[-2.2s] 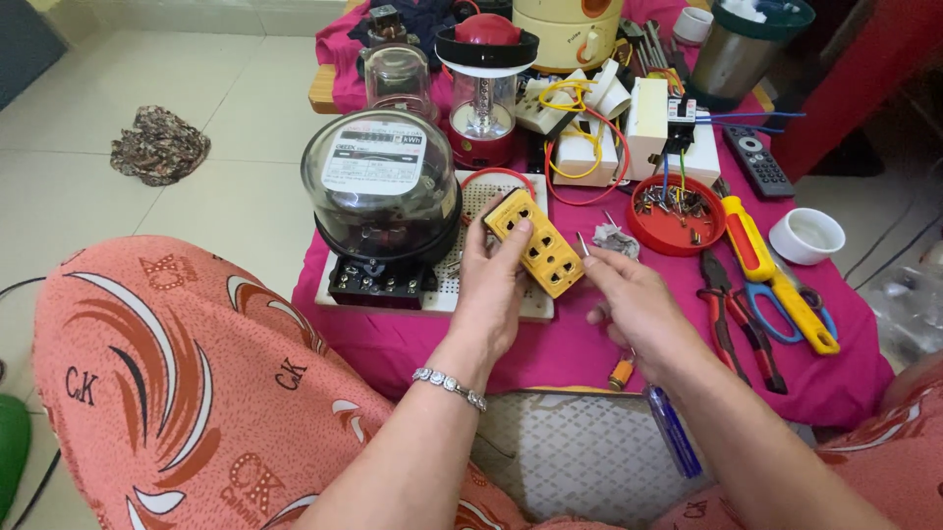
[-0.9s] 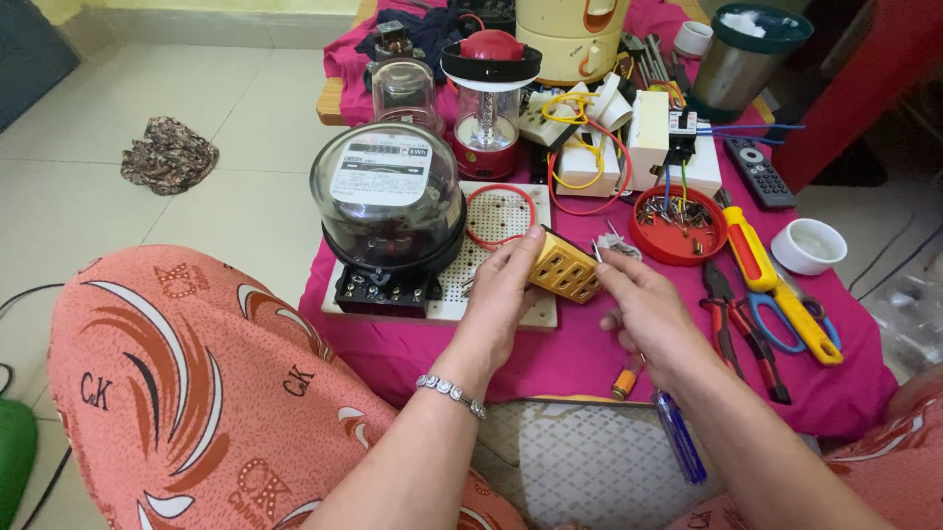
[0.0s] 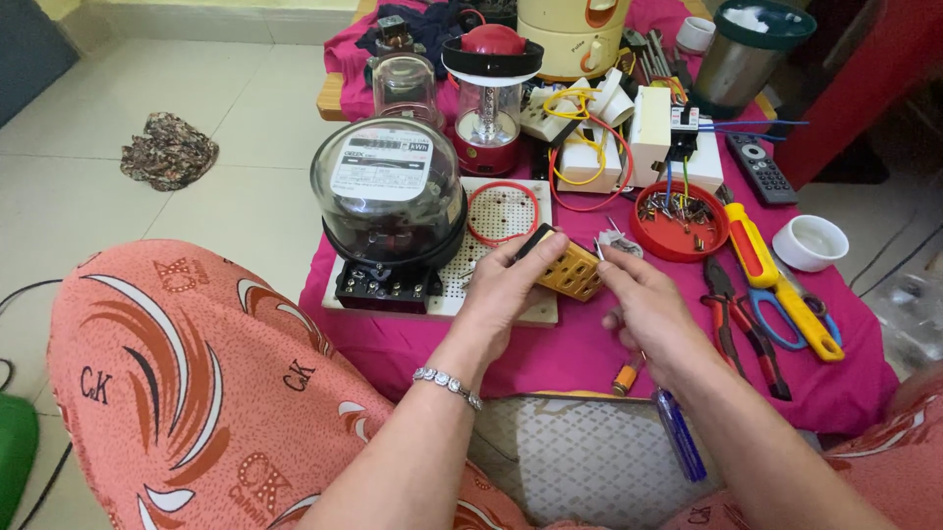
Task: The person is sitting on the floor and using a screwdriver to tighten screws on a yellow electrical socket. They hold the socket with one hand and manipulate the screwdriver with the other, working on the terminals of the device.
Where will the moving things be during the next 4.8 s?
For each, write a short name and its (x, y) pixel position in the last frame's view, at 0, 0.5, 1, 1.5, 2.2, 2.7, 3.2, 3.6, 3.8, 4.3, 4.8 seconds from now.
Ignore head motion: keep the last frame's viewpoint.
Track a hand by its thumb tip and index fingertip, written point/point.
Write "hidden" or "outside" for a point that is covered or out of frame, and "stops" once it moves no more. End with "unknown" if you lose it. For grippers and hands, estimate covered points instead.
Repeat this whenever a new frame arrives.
yellow electrical socket block: (566, 266) (554, 255) (554, 250) (555, 249) (549, 250) stops
blue-handled screwdriver: (665, 405) (668, 404) (583, 251) (552, 257) (569, 254) (570, 256) (572, 256) (569, 256) (569, 258) (572, 256) (765, 320)
left hand: (568, 241)/(555, 240) (519, 213)/(529, 218) (507, 210)/(509, 213) (512, 212)/(511, 218) (551, 251)/(521, 226) (555, 255)/(527, 227) (558, 262)/(528, 227) (556, 263)/(526, 226) (556, 265)/(528, 229) (556, 267)/(528, 229) (559, 270)/(536, 225)
right hand: (606, 267)/(608, 253) (617, 255)/(623, 233) (595, 276)/(577, 239) (580, 288)/(551, 264) (586, 275)/(561, 247) (582, 273)/(558, 245) (589, 277)/(564, 249) (588, 278)/(565, 251) (585, 278)/(562, 251) (586, 278)/(567, 251) (625, 267)/(595, 248)

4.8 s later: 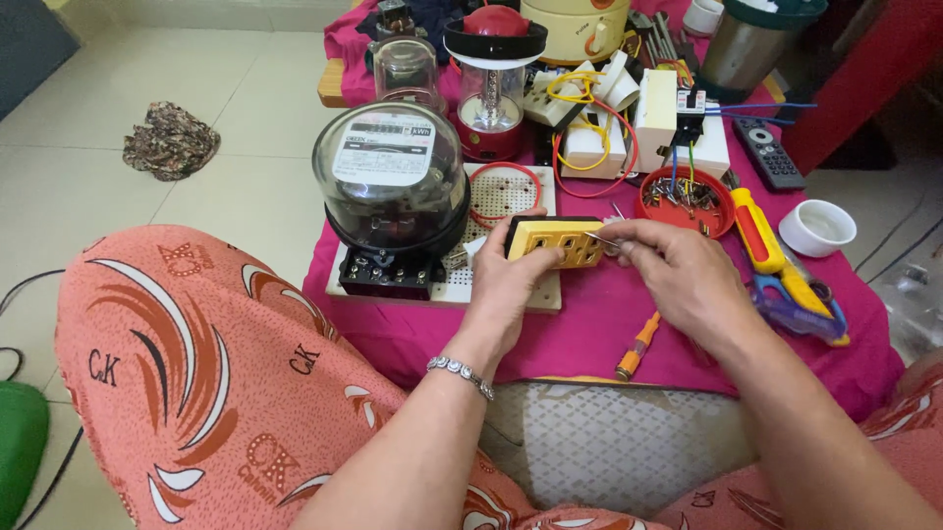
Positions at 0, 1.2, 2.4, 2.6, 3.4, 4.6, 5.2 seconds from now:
yellow electrical socket block: (556, 241) (561, 245) (563, 247) (566, 246) (564, 246) (575, 252) (575, 253)
blue-handled screwdriver: (774, 306) (772, 286) (752, 310) (744, 344) (731, 358) (764, 317) (764, 316)
right hand: (631, 253)/(600, 235) (624, 254)/(595, 237) (615, 250)/(590, 231) (602, 248)/(582, 227) (587, 249)/(569, 229) (609, 238)/(586, 230) (612, 234)/(586, 230)

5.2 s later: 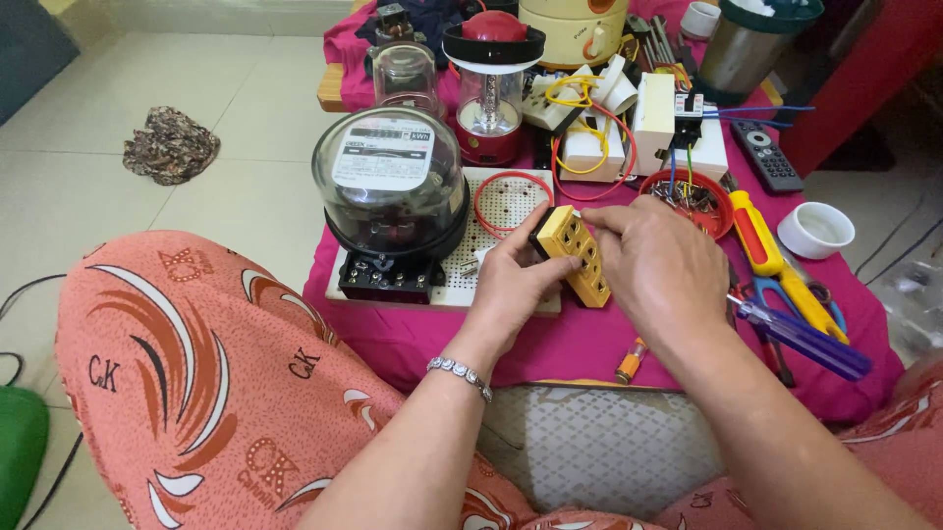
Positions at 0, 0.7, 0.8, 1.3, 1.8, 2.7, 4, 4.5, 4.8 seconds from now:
right hand: (610, 236)/(584, 232) (607, 238)/(584, 235) (608, 241)/(584, 236) (606, 232)/(587, 230) (607, 237)/(585, 234) (596, 247)/(577, 245) (594, 251)/(573, 256) (591, 254)/(570, 255) (582, 257)/(567, 258)

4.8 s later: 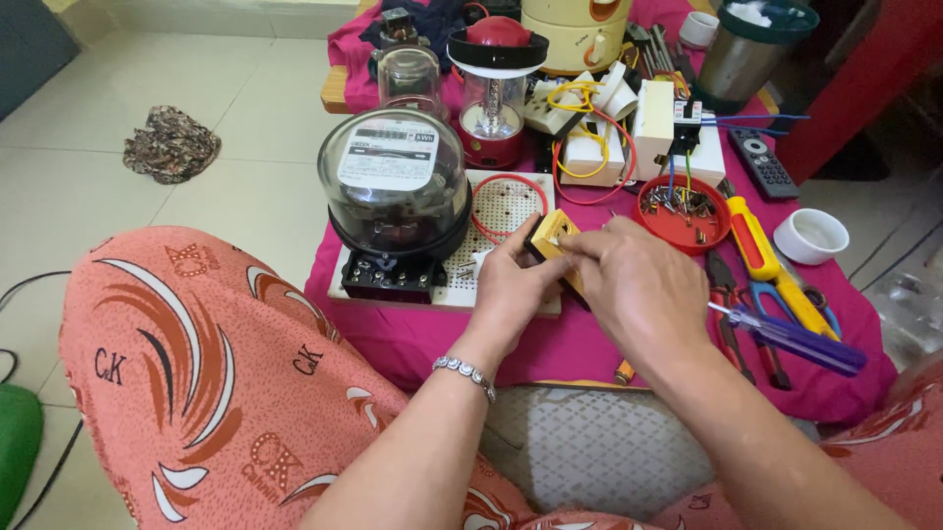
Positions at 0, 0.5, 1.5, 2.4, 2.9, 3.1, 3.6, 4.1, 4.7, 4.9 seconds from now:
blue-handled screwdriver: (754, 322) (750, 343) (732, 353) (721, 352) (727, 359) (720, 364) stops

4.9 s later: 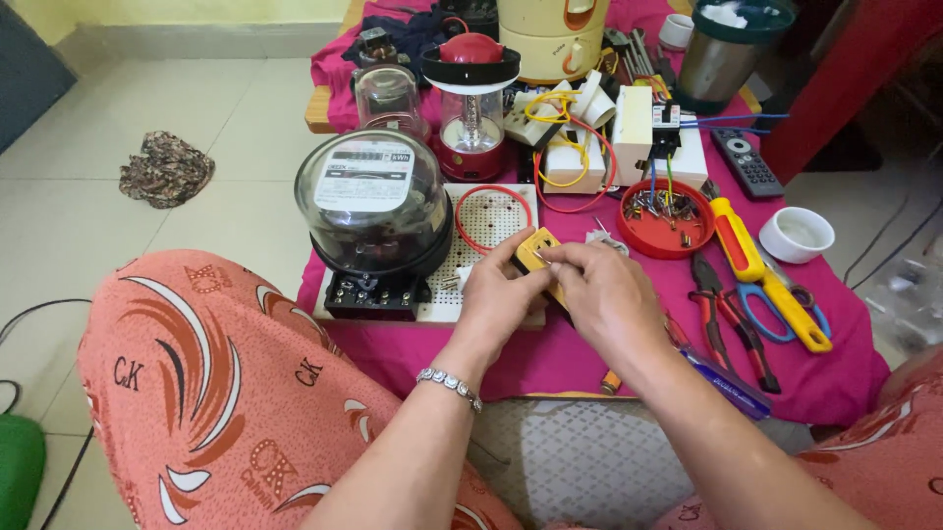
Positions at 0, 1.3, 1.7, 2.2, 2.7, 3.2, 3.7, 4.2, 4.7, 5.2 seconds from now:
blue-handled screwdriver: (700, 365) (696, 367) (545, 251) (563, 252) (712, 365) (568, 245) (567, 255) (567, 254) (720, 339) (724, 335)
left hand: (551, 278)/(533, 236) (549, 275)/(530, 235) (549, 271)/(524, 231) (546, 269)/(512, 223) (549, 271)/(516, 225) (550, 267)/(516, 221) (546, 269)/(518, 221) stops
right hand: (560, 270)/(541, 263) (556, 263)/(536, 256) (565, 267)/(548, 253) (576, 263)/(563, 250) (577, 261)/(561, 249) (583, 254)/(570, 241) (571, 266)/(561, 247) (572, 268)/(560, 249) (574, 265)/(560, 256) (575, 265)/(562, 256)

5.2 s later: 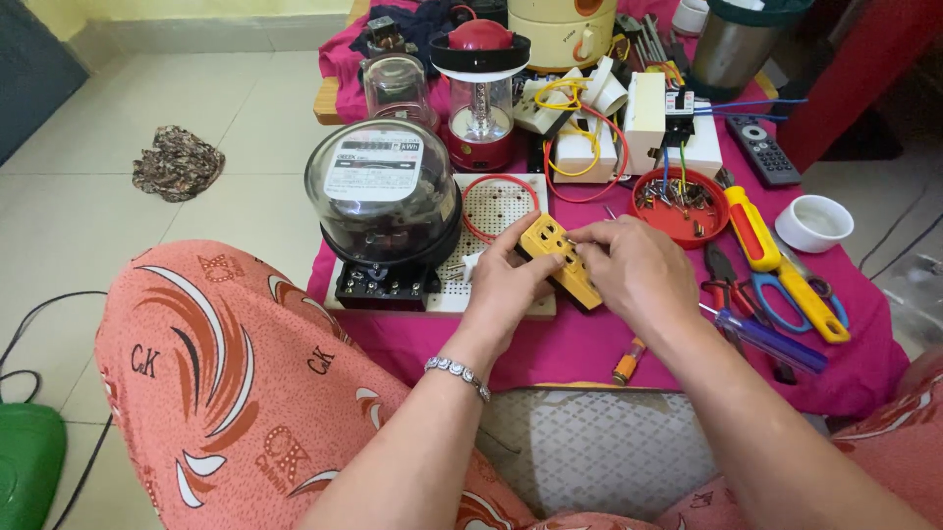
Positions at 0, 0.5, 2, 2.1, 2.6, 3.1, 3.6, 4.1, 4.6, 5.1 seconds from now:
yellow electrical socket block: (561, 261) (560, 257) (556, 255) (558, 260) (556, 251) (558, 241) (567, 236) (565, 232) stops
blue-handled screwdriver: (738, 325) (733, 336) (739, 331) (739, 329) (744, 342) (569, 236) (762, 390) (744, 383) (741, 382) (746, 391)
left hand: (560, 259)/(534, 213) (558, 258)/(530, 215) (534, 246)/(528, 214) (535, 248)/(529, 213) (537, 239)/(528, 209) (538, 240)/(521, 208) (552, 257)/(516, 195) (551, 256)/(524, 211) stops
right hand: (585, 254)/(572, 245) (575, 260)/(560, 252) (574, 263)/(563, 262) (576, 259)/(565, 255) (580, 266)/(566, 263) (583, 257)/(564, 233) (586, 269)/(562, 249) (579, 274)/(557, 265) stops

